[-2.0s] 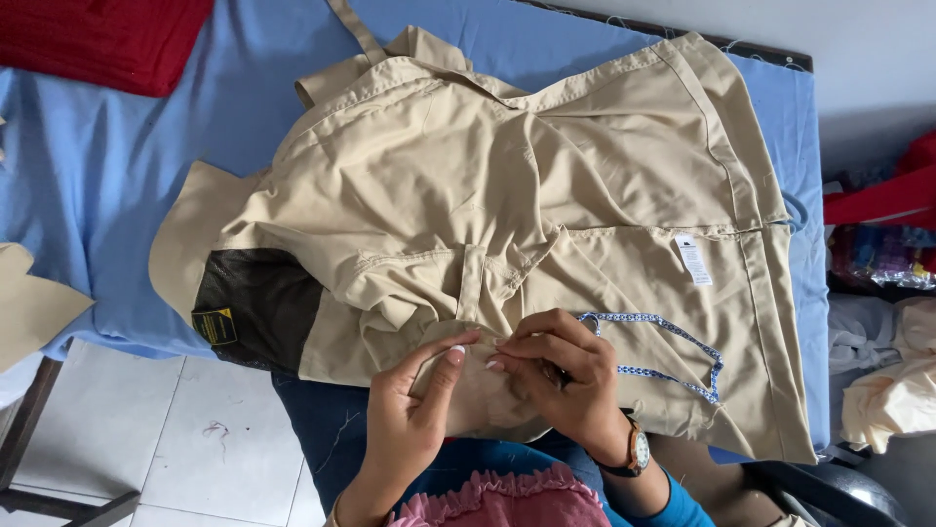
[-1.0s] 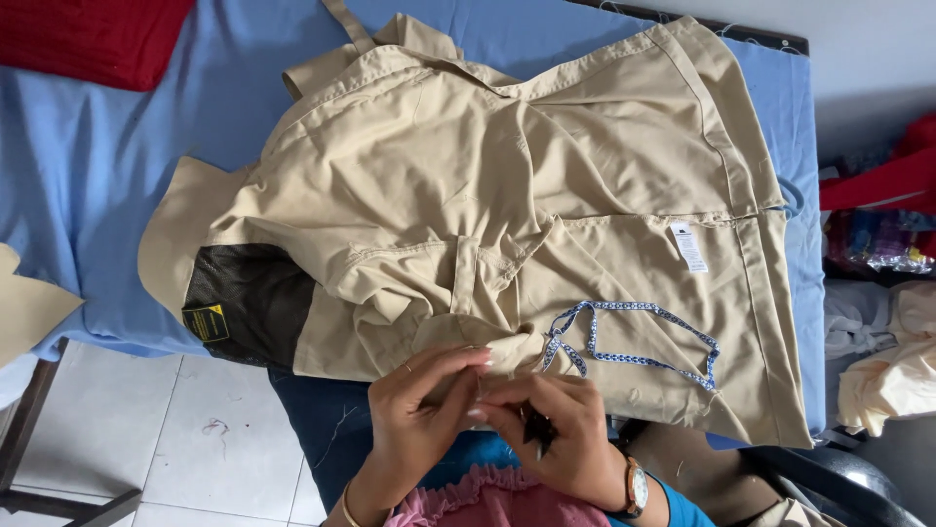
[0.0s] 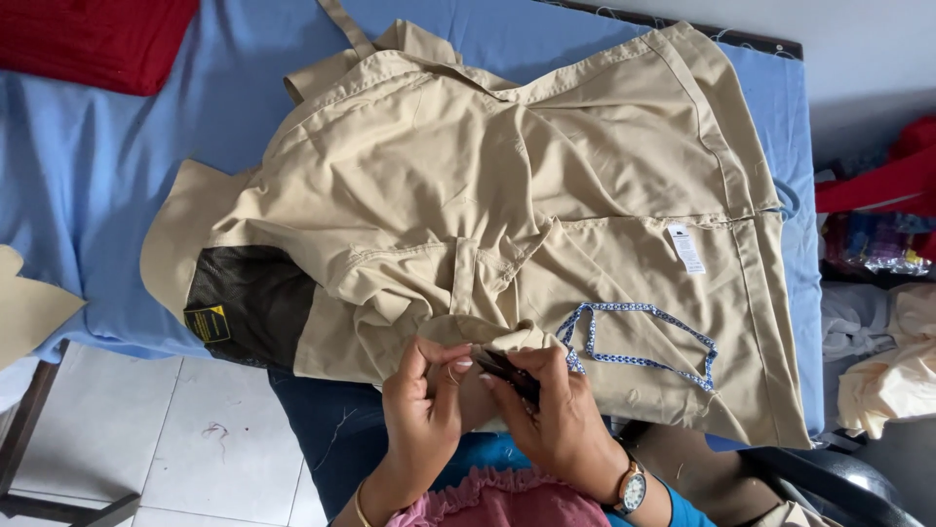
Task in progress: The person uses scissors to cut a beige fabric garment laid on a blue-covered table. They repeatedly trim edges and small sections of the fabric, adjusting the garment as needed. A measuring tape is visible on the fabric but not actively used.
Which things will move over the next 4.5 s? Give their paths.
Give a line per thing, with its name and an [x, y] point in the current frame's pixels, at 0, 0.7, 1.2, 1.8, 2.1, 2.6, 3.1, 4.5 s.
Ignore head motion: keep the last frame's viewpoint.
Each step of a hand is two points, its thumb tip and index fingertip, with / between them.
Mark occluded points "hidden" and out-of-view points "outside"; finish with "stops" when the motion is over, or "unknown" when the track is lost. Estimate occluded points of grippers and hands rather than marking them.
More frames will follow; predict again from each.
black thread snips with blue patterned cord: [510, 375] [512, 374] [496, 366] [501, 370] [499, 374] [583, 359] [568, 324] [557, 366]
left hand: [458, 360]/[459, 364] [460, 364]/[464, 370] [453, 366]/[462, 376] [455, 365]/[464, 373] [450, 362]/[460, 371] [446, 349]/[446, 348] [448, 350]/[450, 355] [440, 347]/[448, 357]
right hand: [493, 385]/[517, 350] [499, 384]/[517, 356] [496, 378]/[500, 366] [491, 381]/[513, 353] [487, 384]/[504, 365] [536, 353]/[556, 340] [533, 326]/[538, 338] [515, 391]/[519, 338]

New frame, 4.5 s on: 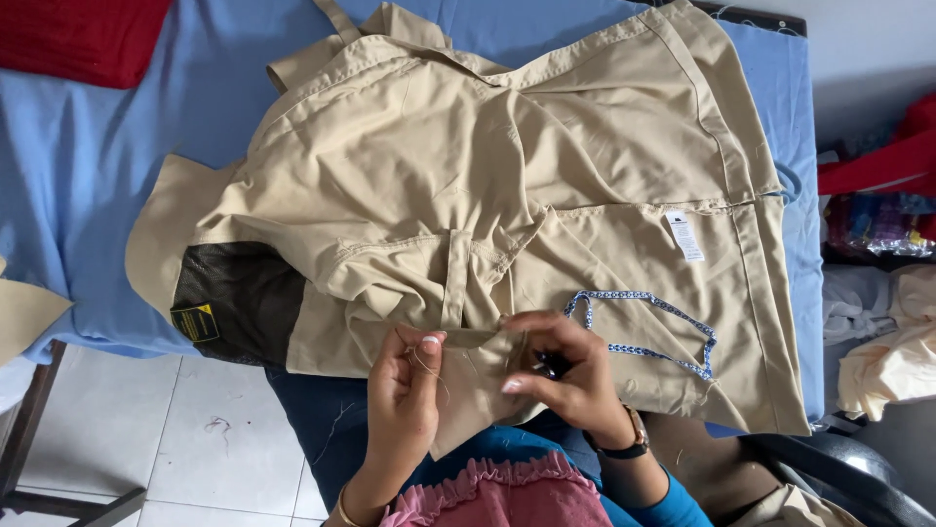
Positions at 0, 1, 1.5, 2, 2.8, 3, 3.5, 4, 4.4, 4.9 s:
beige shirt: [486, 220] [477, 226] [477, 225] [469, 223] [476, 232] [478, 238] stops
black thread snips with blue patterned cord: [550, 362] hidden hidden hidden [539, 311] [543, 310] [580, 318] [593, 433] [527, 354] [367, 304]
left hand: [431, 344]/[439, 353] [449, 415]/[433, 423] [345, 367]/[356, 360] [510, 387]/[532, 374] [378, 409]/[397, 384] [368, 316]/[325, 305] [346, 348]/[334, 347] [354, 290]/[327, 268] [332, 286]/[332, 280] [327, 296]/[328, 301]
right hand: [507, 388]/[511, 333] [809, 514]/[785, 515] [749, 370]/[753, 366] [836, 511]/[799, 512] [527, 305]/[524, 290] [548, 306]/[538, 300] [566, 306]/[564, 324] [578, 444]/[583, 436] [496, 371]/[510, 365] [367, 319]/[378, 304]

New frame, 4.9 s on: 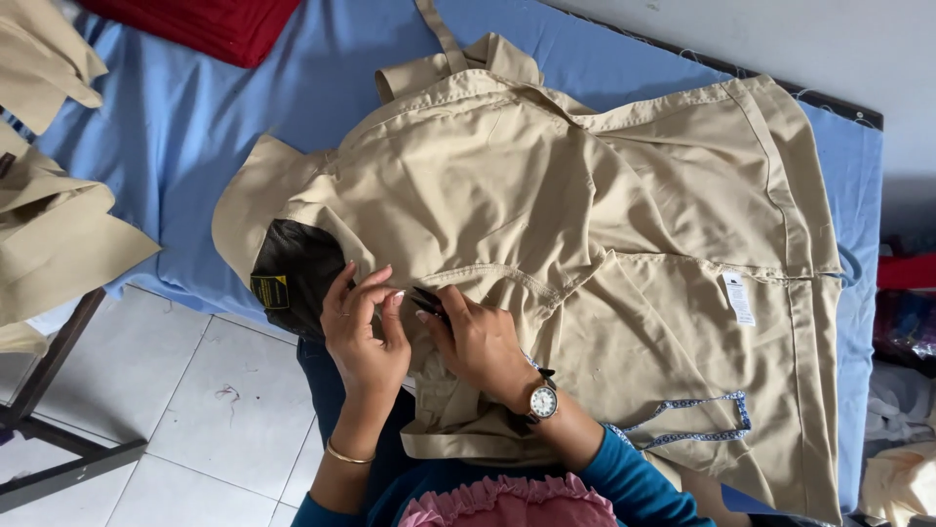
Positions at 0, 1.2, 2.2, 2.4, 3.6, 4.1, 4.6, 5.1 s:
beige shirt: [538, 263] [537, 264] [529, 258] [529, 259] [523, 247] stops
black thread snips with blue patterned cord: [430, 305] [587, 324] [620, 305] [587, 298] [598, 288] [601, 296] [592, 299] [593, 308]
left hand: [398, 289]/[398, 294] [392, 326]/[365, 307] [324, 325]/[343, 344] [280, 339]/[248, 330] [565, 291]/[560, 272] [554, 285]/[557, 289] stops
right hand: [427, 318]/[439, 306] [581, 286]/[564, 279] [593, 288]/[592, 281] [564, 293]/[568, 277] [574, 287]/[565, 287] [574, 288]/[566, 298] [569, 293]/[558, 308] [570, 304]/[558, 309]

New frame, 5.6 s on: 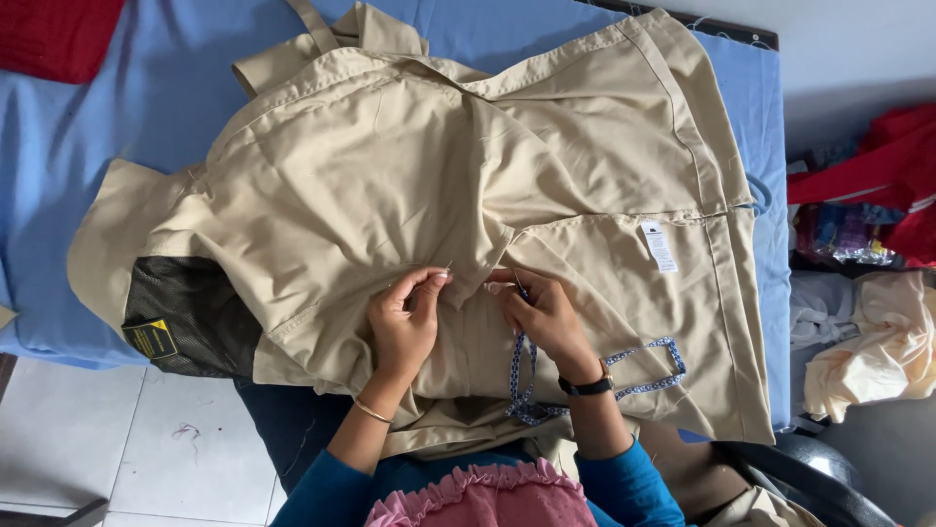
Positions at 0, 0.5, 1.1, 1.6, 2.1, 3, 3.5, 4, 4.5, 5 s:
beige shirt: [446, 234] [441, 235] [444, 238] [441, 243] [440, 255] [440, 256] [442, 255] [443, 255] stops
black thread snips with blue patterned cord: [522, 288] [505, 301] [520, 280] [508, 288] [503, 320] [475, 348] [480, 345] [477, 341] [475, 337] [514, 342]
left hand: [443, 271]/[448, 273] [466, 304]/[465, 307] [404, 387]/[405, 388] [180, 475]/[171, 470] [444, 335]/[433, 304] [419, 325]/[421, 349] stops
right hand: [497, 292]/[488, 281] [499, 312]/[510, 298] [496, 279]/[490, 286] [482, 295]/[506, 326] [476, 319]/[477, 342] [451, 354]/[463, 348] [457, 351]/[465, 347] [457, 348]/[464, 345] [464, 340]/[464, 342] [478, 332]/[482, 317]

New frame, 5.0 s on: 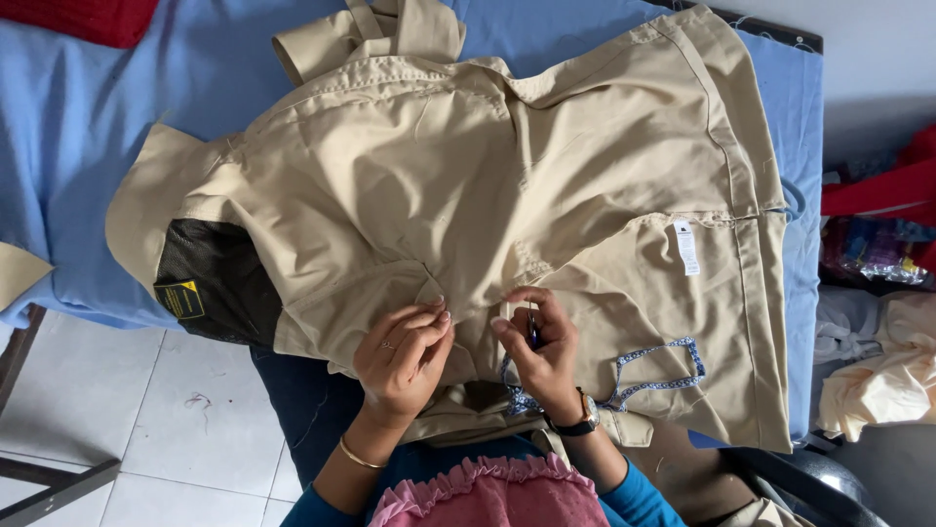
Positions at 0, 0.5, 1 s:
black thread snips with blue patterned cord: [532, 328] [495, 346] [507, 407]
left hand: [447, 304]/[448, 325] [447, 304]/[446, 333] [434, 313]/[440, 287]
right hand: [497, 316]/[502, 302] [479, 341]/[470, 328] [477, 415]/[503, 415]

